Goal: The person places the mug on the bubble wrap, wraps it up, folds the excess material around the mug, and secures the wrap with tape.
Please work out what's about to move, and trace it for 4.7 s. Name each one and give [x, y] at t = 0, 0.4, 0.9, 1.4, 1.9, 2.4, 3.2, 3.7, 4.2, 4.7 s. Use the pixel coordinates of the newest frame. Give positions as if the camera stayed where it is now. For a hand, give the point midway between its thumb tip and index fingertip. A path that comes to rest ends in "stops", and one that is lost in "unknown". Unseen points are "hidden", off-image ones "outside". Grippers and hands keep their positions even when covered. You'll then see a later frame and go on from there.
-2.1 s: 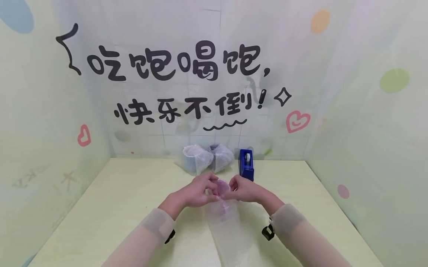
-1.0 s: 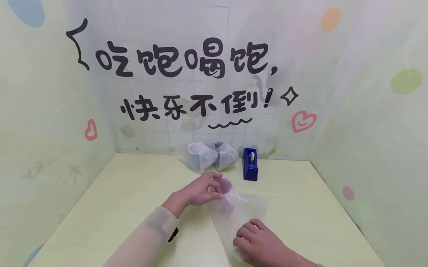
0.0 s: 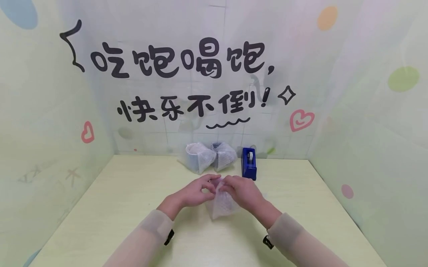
bubble wrap sheet: [225, 202] [227, 201] [225, 202] [226, 205] [228, 202] [224, 210] [224, 211] [224, 211] [222, 209] [220, 205]
right hand: [216, 188] [221, 180] [223, 195] [222, 194] [227, 190] [221, 198] [223, 199] [230, 210] [226, 238] [218, 227]

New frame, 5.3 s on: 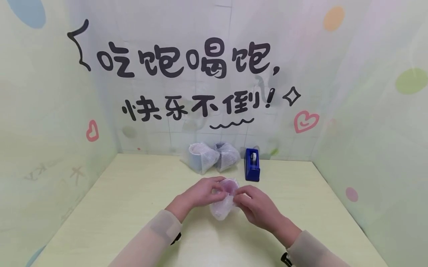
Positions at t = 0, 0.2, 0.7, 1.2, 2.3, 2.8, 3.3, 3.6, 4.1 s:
right hand: [229, 200] [226, 190] [225, 185] [225, 186] [224, 197] [225, 197] [225, 198] [226, 195] [239, 172]

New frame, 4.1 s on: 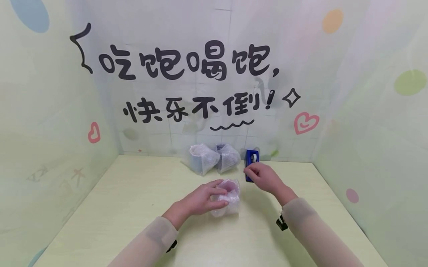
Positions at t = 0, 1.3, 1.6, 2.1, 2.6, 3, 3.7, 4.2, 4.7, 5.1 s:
right hand: [239, 173] [249, 166] [248, 165] [251, 167] [249, 170] [246, 178] [251, 189] [253, 200] [253, 193] [249, 174]

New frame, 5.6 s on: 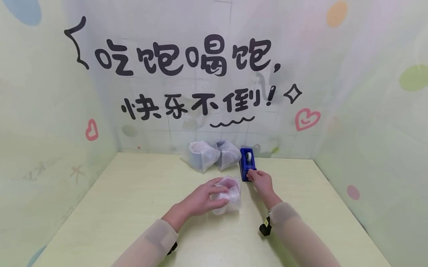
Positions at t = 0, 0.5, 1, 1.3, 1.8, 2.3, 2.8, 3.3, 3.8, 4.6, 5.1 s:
piece of clear tape: hidden hidden hidden [246, 179] [242, 175] [230, 179] [227, 176] [224, 174] [223, 179] [224, 181] hidden
right hand: [243, 171] [243, 173] [242, 174] [241, 178] [239, 169] [227, 172] [222, 170] [219, 169] [218, 174] [221, 179] [219, 180]

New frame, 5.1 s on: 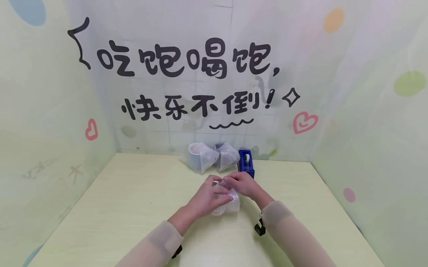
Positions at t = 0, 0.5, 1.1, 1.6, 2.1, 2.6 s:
pink mug: [228, 198] [228, 198] [228, 198] [226, 195] [225, 197] [222, 187]
bubble wrap sheet: [227, 202] [227, 202] [227, 202] [223, 198] [227, 199] [224, 189]
left hand: [225, 196] [224, 196] [224, 195] [212, 178] [206, 185] [200, 182]

